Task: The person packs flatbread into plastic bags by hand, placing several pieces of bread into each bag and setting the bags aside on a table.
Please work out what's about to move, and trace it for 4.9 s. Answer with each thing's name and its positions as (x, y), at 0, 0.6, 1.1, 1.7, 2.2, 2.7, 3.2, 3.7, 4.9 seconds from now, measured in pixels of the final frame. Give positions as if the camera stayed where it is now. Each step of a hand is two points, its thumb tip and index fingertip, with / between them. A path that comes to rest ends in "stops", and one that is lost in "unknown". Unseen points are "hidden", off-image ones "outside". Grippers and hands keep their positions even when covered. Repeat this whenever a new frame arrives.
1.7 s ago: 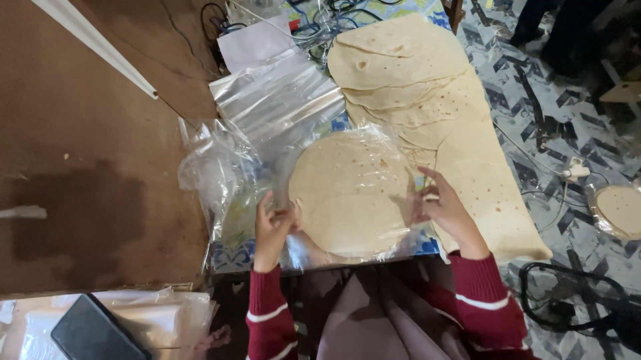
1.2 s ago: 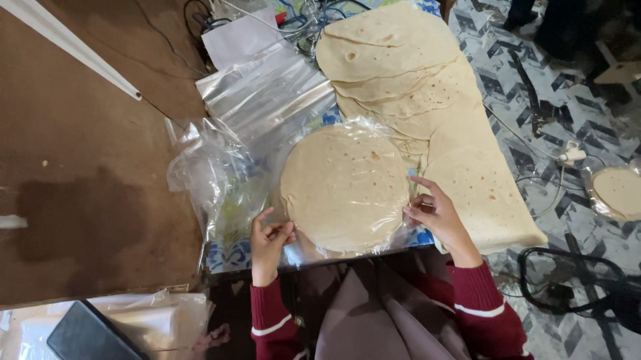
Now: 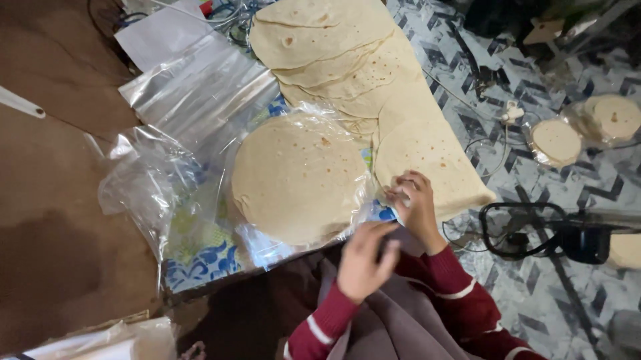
round flatbread with brown spots: (426, 165) (429, 165) (460, 179) (432, 231) (305, 186) (304, 183) stops
left hand: (389, 242)/(388, 225) (418, 239)/(407, 206) (421, 230)/(397, 195) (420, 238)/(381, 194) (253, 205)/(214, 192) (238, 181)/(209, 172) (237, 180)/(215, 175) (260, 206)/(230, 194) (222, 216)/(225, 205)
right hand: (392, 196)/(394, 191) (398, 194)/(403, 186) (521, 175)/(520, 166) (466, 258)/(460, 253) (355, 123)/(348, 115) (334, 141)/(318, 124) (337, 141)/(322, 120) (359, 161)/(348, 133) (306, 209)/(298, 171)

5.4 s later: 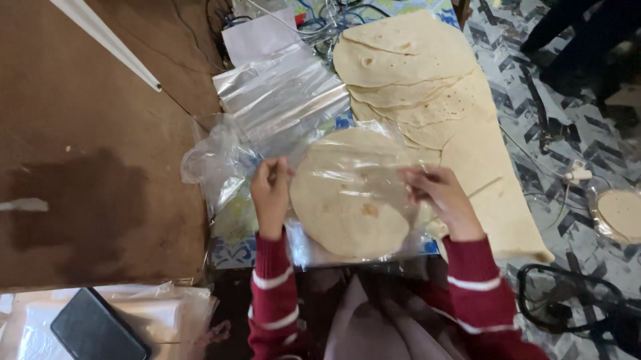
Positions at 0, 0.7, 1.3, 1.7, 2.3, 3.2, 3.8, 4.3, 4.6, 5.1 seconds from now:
round pale flatbread: (491, 208) (491, 208) (491, 208) (491, 208) (492, 204) (496, 237) (374, 188) (353, 188) stops
left hand: (282, 162)/(287, 166) (289, 158)/(275, 140) (305, 229)/(285, 204) (304, 242)/(289, 228) (386, 232)/(359, 182) (388, 237)/(348, 188) (317, 186)/(309, 197) (308, 194)/(294, 190) (262, 193)/(248, 179) (250, 177)/(248, 175)
right hand: (410, 178)/(403, 173) (411, 158)/(411, 126) (426, 204)/(430, 168) (423, 206)/(425, 176) (426, 214)/(437, 197) (528, 254)/(527, 258) (420, 160)/(426, 150) (399, 177)/(414, 149) (374, 206)/(371, 175) (365, 208)/(362, 182)

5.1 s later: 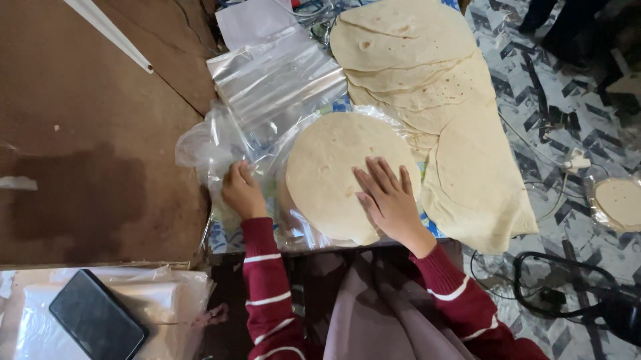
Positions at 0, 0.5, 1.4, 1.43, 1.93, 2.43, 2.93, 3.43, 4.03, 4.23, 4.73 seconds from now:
clear plastic sheet: (255, 175) (313, 188) (363, 219) (370, 217) (525, 179) (552, 212) (370, 285) (351, 182) (348, 178) stops
clear plastic sheet: (250, 175) (304, 191) (359, 221) (364, 220) (157, 254) (250, 78) (251, 90) stops
left hand: (244, 165)/(243, 162) (266, 221)/(268, 218) (348, 240)/(357, 229) (349, 241)/(358, 231) (163, 271)/(146, 282) (273, 112)/(259, 86) (351, 285)/(385, 241) (293, 143)/(293, 147) (282, 151)/(283, 159) (284, 148)/(287, 159) (281, 144)/(287, 146)
right hand: (361, 196)/(357, 169) (409, 233)/(359, 195) (387, 222)/(395, 231) (391, 218)/(397, 230) (622, 202)/(594, 197) outside/(633, 199) (427, 303)/(409, 316) (415, 145)/(409, 154) (406, 139)/(412, 133) (405, 138)/(413, 125) (404, 133)/(400, 115)

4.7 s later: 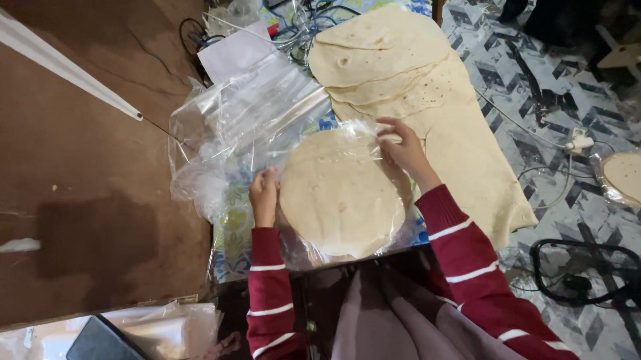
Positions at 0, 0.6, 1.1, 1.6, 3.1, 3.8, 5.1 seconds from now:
round pale flatbread: (475, 172) (475, 172) (475, 172) (475, 172) (475, 186) (475, 181) (488, 166)
left hand: (270, 169)/(276, 170) (272, 173)/(272, 176) (280, 238)/(285, 246) (294, 223)/(280, 208) (336, 195)/(316, 178) (435, 215)/(417, 180) (466, 179)/(451, 156)
right hand: (384, 142)/(378, 125) (378, 150)/(378, 127) (409, 210)/(415, 172) (403, 207)/(404, 173) (423, 145)/(443, 139) (442, 146)/(445, 146) (526, 164)/(517, 157)

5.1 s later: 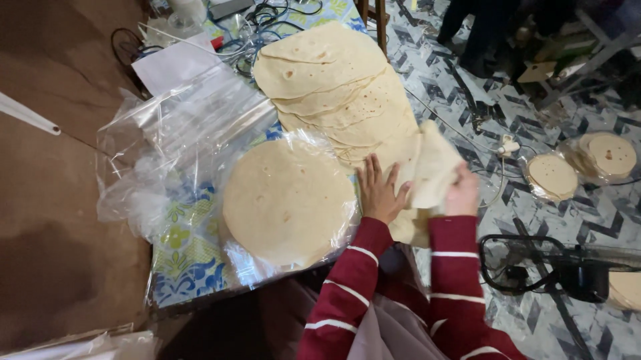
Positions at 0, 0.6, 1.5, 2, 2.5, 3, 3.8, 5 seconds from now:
round pale flatbread: (431, 170) (469, 189) (290, 203) (289, 202) (295, 206) stops
clear plastic sheet: hidden hidden hidden hidden (169, 216) (227, 246) (291, 208) (299, 208)
left hand: (409, 182)/(395, 162) (413, 209)/(395, 161) (241, 222)/(243, 212) (262, 234)/(238, 233) (201, 218)/(181, 211) (208, 275)/(225, 259) (242, 234)/(234, 223) (248, 243)/(233, 229)
right hand: (463, 167)/(455, 161) (501, 229)/(496, 235) (347, 181)/(335, 155) (331, 192)/(336, 156) (288, 225)/(285, 195) (295, 243)/(291, 198) (344, 200)/(337, 192) (359, 216)/(360, 181)

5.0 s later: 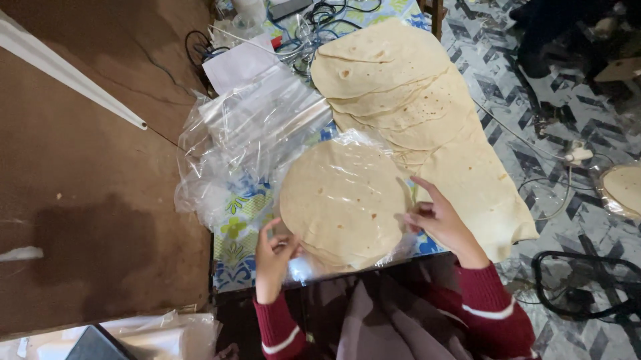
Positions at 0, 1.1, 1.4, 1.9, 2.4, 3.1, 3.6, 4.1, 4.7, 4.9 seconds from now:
round pale flatbread: (478, 200) (478, 200) (476, 200) (542, 202) (406, 356) (337, 202) stops
left hand: (294, 233)/(280, 219) (341, 211)/(297, 188) (336, 209)/(298, 187) (343, 213)/(294, 190) (341, 293)/(325, 254) (294, 214)/(294, 207) (287, 198)/(282, 202) (302, 227)/(296, 229) (274, 229)/(269, 228) (251, 212)/(246, 204)
right hand: (408, 216)/(411, 179) (402, 187)/(415, 166) (413, 190)/(440, 166) (563, 182)/(570, 165) (499, 331)/(490, 332) (378, 175)/(379, 133) (376, 166)/(367, 137) (398, 195)/(399, 164) (338, 214)/(344, 182) (327, 222)/(332, 188)

